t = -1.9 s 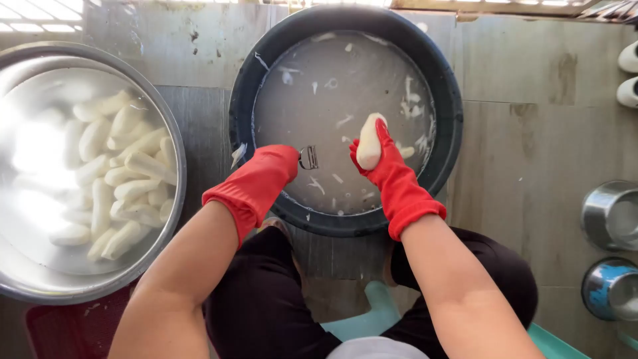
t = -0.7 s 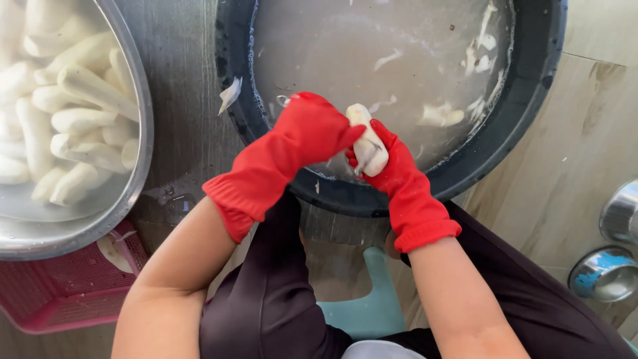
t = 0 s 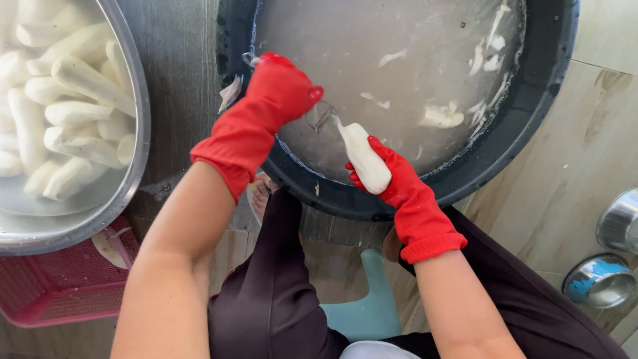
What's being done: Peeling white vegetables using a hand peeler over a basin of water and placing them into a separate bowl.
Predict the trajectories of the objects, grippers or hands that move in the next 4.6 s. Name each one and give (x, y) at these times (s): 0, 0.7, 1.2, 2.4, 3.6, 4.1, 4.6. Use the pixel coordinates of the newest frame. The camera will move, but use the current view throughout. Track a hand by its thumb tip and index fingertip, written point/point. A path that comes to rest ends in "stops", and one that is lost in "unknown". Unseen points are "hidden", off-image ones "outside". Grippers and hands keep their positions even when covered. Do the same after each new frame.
metal hand peeler: (304, 105) (319, 120) (340, 122) (325, 123) (309, 118) (302, 105) (321, 123)
short white peeled vegetable: (365, 158) (360, 149) (363, 154) (356, 150) (362, 147) (350, 142) (347, 143)
left hand: (319, 85)/(285, 97) (323, 104)/(299, 119) (358, 112)/(320, 121) (339, 103)/(308, 112) (306, 117)/(300, 123) (287, 97)/(286, 105) (321, 108)/(313, 120)
right hand: (371, 139)/(353, 151) (371, 139)/(350, 149) (375, 136)/(354, 154) (345, 177)/(347, 132) (353, 166)/(381, 141) (351, 160)/(368, 130) (354, 158)/(365, 124)

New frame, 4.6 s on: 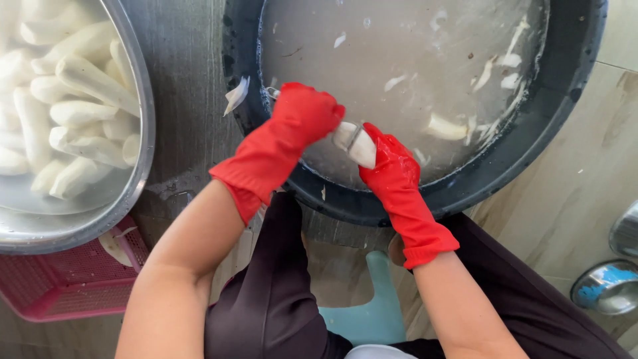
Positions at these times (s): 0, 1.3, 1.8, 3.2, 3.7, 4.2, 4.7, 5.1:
metal hand peeler: (329, 125) (354, 109) (340, 128) (331, 129) (308, 106) (305, 107) (334, 98) (347, 113)
short white peeled vegetable: (356, 145) (356, 142) (364, 140) (368, 154) (362, 142) (363, 143) (352, 148) (371, 139)
left hand: (330, 109)/(322, 122) (355, 112)/(345, 115) (347, 113)/(331, 129) (325, 120)/(318, 128) (289, 98)/(285, 107) (291, 104)/(290, 109) (353, 115)/(343, 115) (340, 117)/(330, 123)
right hand: (362, 161)/(374, 126) (337, 168)/(361, 137) (350, 167)/(372, 135) (364, 164)/(378, 148) (359, 159)/(374, 129) (362, 160)/(380, 128) (379, 130)/(357, 127) (386, 128)/(367, 140)

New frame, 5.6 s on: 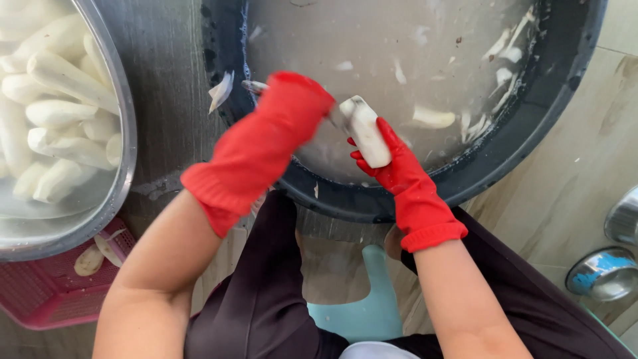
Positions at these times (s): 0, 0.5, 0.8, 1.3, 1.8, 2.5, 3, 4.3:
metal hand peeler: (319, 108) (342, 124) (301, 90) (311, 107) (316, 104) (300, 106) (292, 92) (340, 151)
short white peeled vegetable: (366, 132) (368, 136) (369, 140) (373, 143) (365, 140) (352, 131) (360, 136) (373, 159)
left hand: (300, 110)/(306, 121) (318, 127)/(330, 129) (268, 94)/(281, 96) (302, 102)/(305, 108) (298, 107)/(302, 111) (282, 112)/(288, 117) (266, 98)/(275, 103) (367, 195)/(356, 146)
right hand: (381, 120)/(364, 132) (378, 124)/(360, 142) (382, 129)/(360, 148) (388, 132)/(364, 148) (363, 137)/(371, 133) (345, 148)/(358, 115) (355, 144)/(367, 121) (412, 165)/(399, 142)

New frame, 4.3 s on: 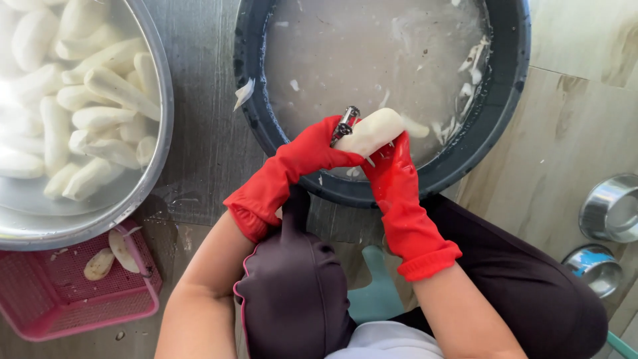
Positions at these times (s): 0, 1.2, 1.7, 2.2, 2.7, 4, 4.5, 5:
metal hand peeler: (343, 127) (338, 144) (306, 142) (303, 113) (305, 127) (306, 101) stops
short white peeled vegetable: (370, 134) (360, 152) (352, 162) (367, 166) (371, 158) (362, 116) hidden hidden
left hand: (367, 159)/(356, 126) (331, 131)/(341, 137) (293, 139)/(302, 142) (292, 115)/(298, 104) (304, 142)/(303, 125) (291, 110)/(295, 98) stops
right hand: (401, 137)/(389, 122) (342, 179)/(353, 140) (336, 183)/(347, 146) (350, 145)/(377, 138) (392, 127)/(356, 137) (386, 87)/(380, 107) (402, 126)/(402, 142) (390, 111)/(396, 116)

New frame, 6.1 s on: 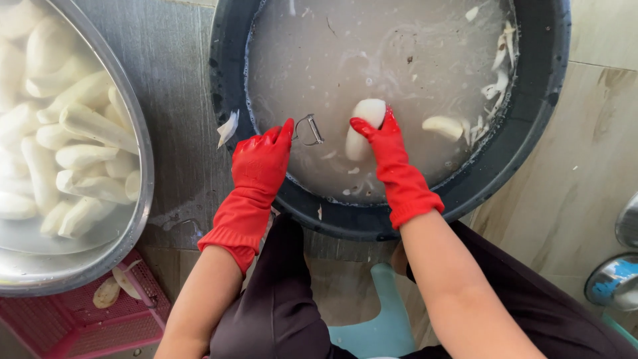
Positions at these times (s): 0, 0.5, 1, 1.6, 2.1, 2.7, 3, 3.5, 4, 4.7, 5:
metal hand peeler: (300, 133) (304, 138) (337, 149) (68, 200) (133, 267) (113, 284) (97, 317) (311, 175) (229, 194) (479, 201) outside
short white peeled vegetable: (364, 128) (373, 140) (360, 153) (103, 153) (52, 172) stops
long cream root vegetable: (128, 281) (128, 281) (128, 281) (128, 281) (143, 261) (133, 280) (127, 295) (345, 188) (384, 155) (442, 143) outside
left hand: (285, 140)/(286, 129) (292, 145)/(290, 143) (359, 178)/(350, 155) (92, 191)/(88, 185) (141, 258)/(128, 262) (135, 284)/(126, 283) (141, 290)/(123, 293) (335, 202)/(334, 182) (259, 198)/(259, 174) (459, 232)/(455, 195) outside
right hand: (354, 118)/(381, 105) (372, 123)/(400, 123) (381, 142)/(366, 146) (353, 204)/(364, 184) (347, 222)/(356, 196) (348, 219)/(354, 195) (349, 217)/(356, 194) (382, 165)/(339, 147) (367, 167)/(394, 151) (469, 139)/(428, 136) outside

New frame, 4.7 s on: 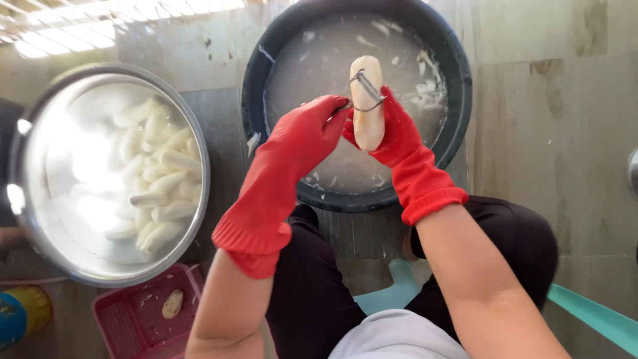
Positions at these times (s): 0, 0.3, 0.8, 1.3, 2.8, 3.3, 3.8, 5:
metal hand peeler: (354, 98) (404, 76) (365, 73) (364, 70) (361, 74) (357, 127) (354, 151) (365, 144)
long cream root vegetable: (367, 104) (409, 63) (388, 62) (398, 70) (386, 81) (407, 93) (405, 92) (416, 80)
left hand: (346, 112)/(348, 103) (393, 106)/(391, 99) (354, 100)/(355, 86) (354, 98)/(357, 87) (353, 103)/(358, 99) (352, 152)/(358, 146) (348, 172)/(352, 161) (356, 163)/(359, 166)
right hand: (375, 93)/(350, 97) (440, 34)/(395, 52) (414, 40)/(378, 41) (414, 63)/(385, 63) (402, 59)/(382, 60) (444, 68)/(407, 67) (420, 75)/(399, 74) (448, 53)/(408, 50)

